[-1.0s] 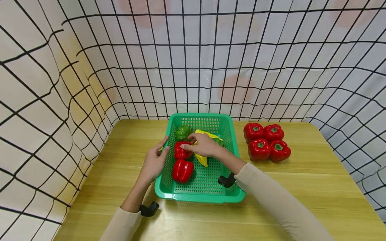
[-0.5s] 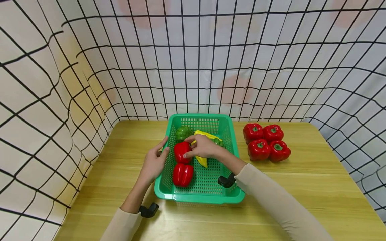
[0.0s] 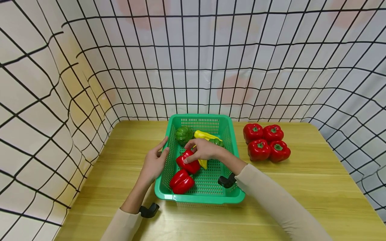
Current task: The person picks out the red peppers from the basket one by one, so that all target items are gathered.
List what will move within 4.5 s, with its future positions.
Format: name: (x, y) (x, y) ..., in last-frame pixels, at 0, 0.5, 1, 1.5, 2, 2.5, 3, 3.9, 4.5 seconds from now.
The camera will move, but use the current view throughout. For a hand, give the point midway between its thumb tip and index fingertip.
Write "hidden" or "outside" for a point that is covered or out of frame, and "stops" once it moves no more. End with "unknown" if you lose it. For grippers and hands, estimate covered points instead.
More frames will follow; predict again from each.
red bell pepper: (189, 162) (189, 162) (188, 154) (192, 148) (206, 140) (225, 141) (248, 144) (266, 163) (264, 168)
right hand: (187, 154) (189, 156) (189, 151) (193, 144) (209, 138) (229, 138) (250, 140) (270, 160) (268, 165)

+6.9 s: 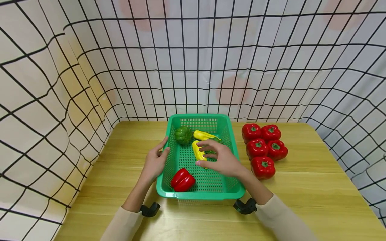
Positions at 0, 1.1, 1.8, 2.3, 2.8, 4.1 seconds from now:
red bell pepper: (183, 181) (183, 181) (182, 180) (185, 181) (192, 172) (228, 150)
right hand: (200, 154) (187, 174) (189, 179) (189, 178) (191, 170) (229, 147)

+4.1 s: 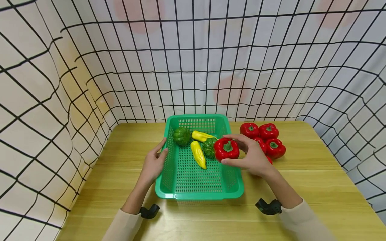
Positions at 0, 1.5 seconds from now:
red bell pepper: (226, 150) (289, 161)
right hand: (227, 147) (287, 157)

